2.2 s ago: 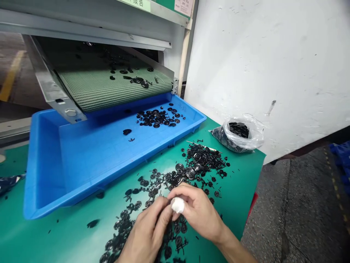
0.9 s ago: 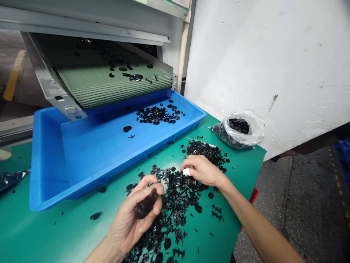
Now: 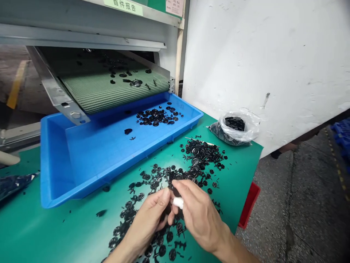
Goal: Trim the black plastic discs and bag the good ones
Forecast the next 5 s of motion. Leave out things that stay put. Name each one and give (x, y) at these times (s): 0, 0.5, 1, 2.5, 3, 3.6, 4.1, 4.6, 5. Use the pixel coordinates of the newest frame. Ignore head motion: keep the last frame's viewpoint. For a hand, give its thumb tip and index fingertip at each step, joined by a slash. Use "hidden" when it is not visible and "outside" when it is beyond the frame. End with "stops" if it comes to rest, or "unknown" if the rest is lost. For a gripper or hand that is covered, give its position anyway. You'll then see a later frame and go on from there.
handful of black plastic discs: (165, 213) (158, 204) (162, 208) (154, 199) hidden hidden (160, 209) (173, 232) (169, 222)
black plastic disc: hidden hidden hidden hidden hidden hidden (190, 177) (186, 210) (182, 211)
left hand: (173, 189)/(176, 211) (166, 188)/(163, 204) (173, 187)/(174, 197) (166, 186)/(161, 188) (180, 200)/(177, 217) (180, 201)/(177, 216) (169, 187)/(168, 205) (184, 198)/(183, 217) (183, 205)/(179, 227)
right hand: (182, 197)/(167, 184) (197, 180)/(186, 172) (199, 181)/(188, 178) (194, 180)/(188, 182) (194, 208)/(182, 208) (192, 193)/(186, 197) (201, 177)/(192, 175) (197, 216)/(183, 209) (190, 209)/(185, 218)

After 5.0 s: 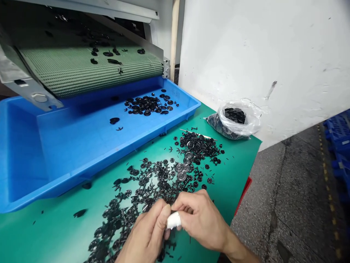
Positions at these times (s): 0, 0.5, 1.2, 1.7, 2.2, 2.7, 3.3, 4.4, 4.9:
handful of black plastic discs: (155, 226) (150, 214) hidden hidden hidden (142, 207) hidden (170, 218) (187, 204)
black plastic disc: hidden (182, 176) (182, 176) (182, 176) (182, 176) (185, 175) (177, 210) (194, 201) (200, 191)
left hand: (173, 207)/(167, 230) (164, 185)/(161, 202) (174, 210)/(172, 224) (167, 214)/(166, 228) (166, 208)/(166, 219) (156, 190)/(157, 185) (174, 216)/(170, 230) (186, 203)/(181, 215) (206, 190)/(199, 202)
right hand: (181, 209)/(175, 220) (187, 169)/(180, 168) (181, 207)/(171, 204) (183, 221)/(164, 210) (186, 204)/(171, 205) (192, 177)/(181, 172) (183, 214)/(175, 215) (199, 203)/(192, 195) (202, 196)/(193, 190)

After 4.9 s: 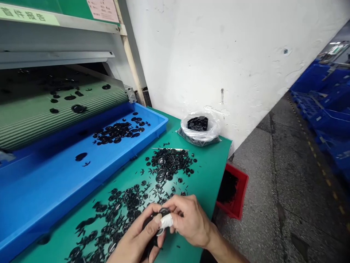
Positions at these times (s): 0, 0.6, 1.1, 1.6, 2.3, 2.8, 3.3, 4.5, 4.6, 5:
handful of black plastic discs: (151, 232) (158, 184) (206, 124) (201, 123) hidden hidden hidden hidden hidden hidden
handful of black plastic discs: hidden hidden hidden hidden hidden (151, 229) (135, 223) hidden hidden (127, 224)
left hand: (165, 212)/(164, 225) (176, 167)/(170, 184) (215, 126)/(213, 124) (180, 156)/(184, 153) (150, 195)/(155, 188) (148, 227)/(149, 252) (129, 219)/(143, 213) (127, 231)/(133, 253) (130, 231)/(136, 254) (127, 215)/(130, 242)
right hand: (169, 217)/(159, 214) (190, 183)/(178, 178) (190, 188)/(184, 196) (187, 155)/(183, 153) (189, 164)/(176, 159) (160, 230)/(144, 230) (161, 174)/(153, 173) (133, 247)/(124, 251) (135, 242)/(129, 250) (159, 192)/(148, 190)

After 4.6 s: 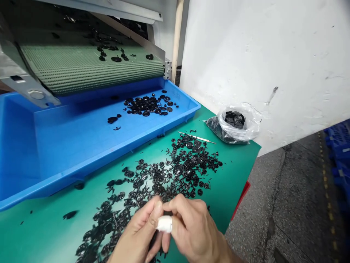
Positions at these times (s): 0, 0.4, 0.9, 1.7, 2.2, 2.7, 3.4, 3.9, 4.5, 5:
handful of black plastic discs: hidden (159, 195) (160, 202) hidden hidden (150, 211) hidden hidden (162, 205) (170, 197)
black plastic disc: hidden hidden hidden (175, 208) (169, 227) (156, 198) hidden hidden hidden hidden
black plastic disc: hidden hidden hidden (177, 174) (177, 174) (175, 176) (169, 212) (170, 218) hidden hidden
left hand: (166, 203)/(166, 225) (161, 187)/(160, 213) (164, 193)/(161, 211) (174, 204)/(172, 218) (171, 217)/(169, 235) (155, 189)/(160, 195) (168, 203)/(165, 212) (170, 212)/(168, 226) (172, 180)/(172, 193) (185, 186)/(182, 196)
right hand: (168, 215)/(163, 220) (188, 175)/(176, 169) (185, 169)/(177, 168) (186, 208)/(174, 206) (175, 215)/(166, 222) (183, 174)/(177, 172) (184, 213)/(168, 206) (176, 220)/(169, 218) (198, 145)/(197, 144) (191, 187)/(177, 182)

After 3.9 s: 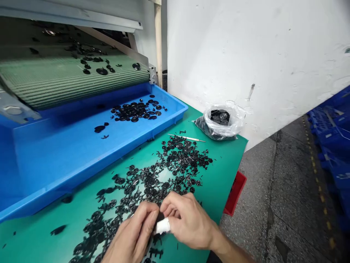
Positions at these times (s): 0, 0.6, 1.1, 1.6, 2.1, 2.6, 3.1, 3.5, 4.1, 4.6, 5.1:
handful of black plastic discs: hidden (152, 206) (160, 198) (164, 195) (164, 186) (162, 196) (161, 201) (152, 188) (151, 191) (157, 195) (155, 191)
black plastic disc: hidden hidden (174, 185) (178, 196) hidden hidden hidden hidden hidden hidden hidden
black plastic disc: hidden hidden hidden hidden hidden (174, 177) (172, 179) (161, 176) hidden hidden hidden
left hand: (160, 212)/(160, 226) (160, 181)/(162, 194) (174, 185)/(173, 195) (181, 186)/(177, 200) (169, 171)/(169, 174) (173, 171)/(172, 179) (171, 176)/(170, 192) (161, 171)/(164, 171) (160, 168)/(163, 174) (164, 169)/(168, 173) (170, 188)/(175, 189)
right hand: (169, 220)/(161, 218) (188, 145)/(187, 144) (181, 186)/(167, 183) (180, 186)/(174, 191) (184, 145)/(177, 144) (188, 174)/(172, 179) (178, 181)/(166, 180) (179, 140)/(170, 138) (172, 141)/(172, 138) (172, 164)/(164, 163) (167, 184)/(165, 182)

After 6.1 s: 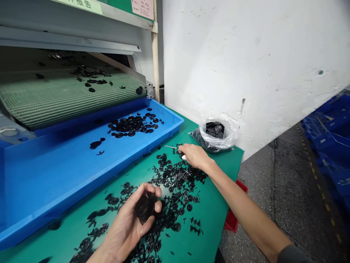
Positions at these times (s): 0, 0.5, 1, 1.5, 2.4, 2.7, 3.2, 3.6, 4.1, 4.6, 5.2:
handful of black plastic discs: (145, 207) (152, 211) (159, 215) (153, 213) (156, 217) (155, 215) (156, 218) (160, 220) (153, 216) (155, 223) (161, 218)
black plastic disc: hidden hidden hidden hidden (170, 200) (169, 203) (173, 212) (178, 220) hidden hidden hidden
left hand: (149, 184)/(151, 192) (169, 195)/(166, 212) (168, 194)/(168, 201) (163, 192)/(163, 187) (172, 200)/(170, 210) (172, 203)/(171, 195) (171, 208)/(168, 220) (173, 210)/(177, 213) (164, 192)/(166, 191) (172, 197)/(168, 213) (172, 199)/(175, 196)
right hand: (187, 155)/(179, 154) (173, 203)/(158, 203) (186, 182)/(175, 181) (196, 162)/(189, 164) (176, 204)/(169, 195) (183, 198)/(178, 196) (179, 215)/(172, 213) (176, 201)/(177, 207) (194, 167)/(184, 169) (179, 205)/(166, 201) (192, 177)/(184, 174)

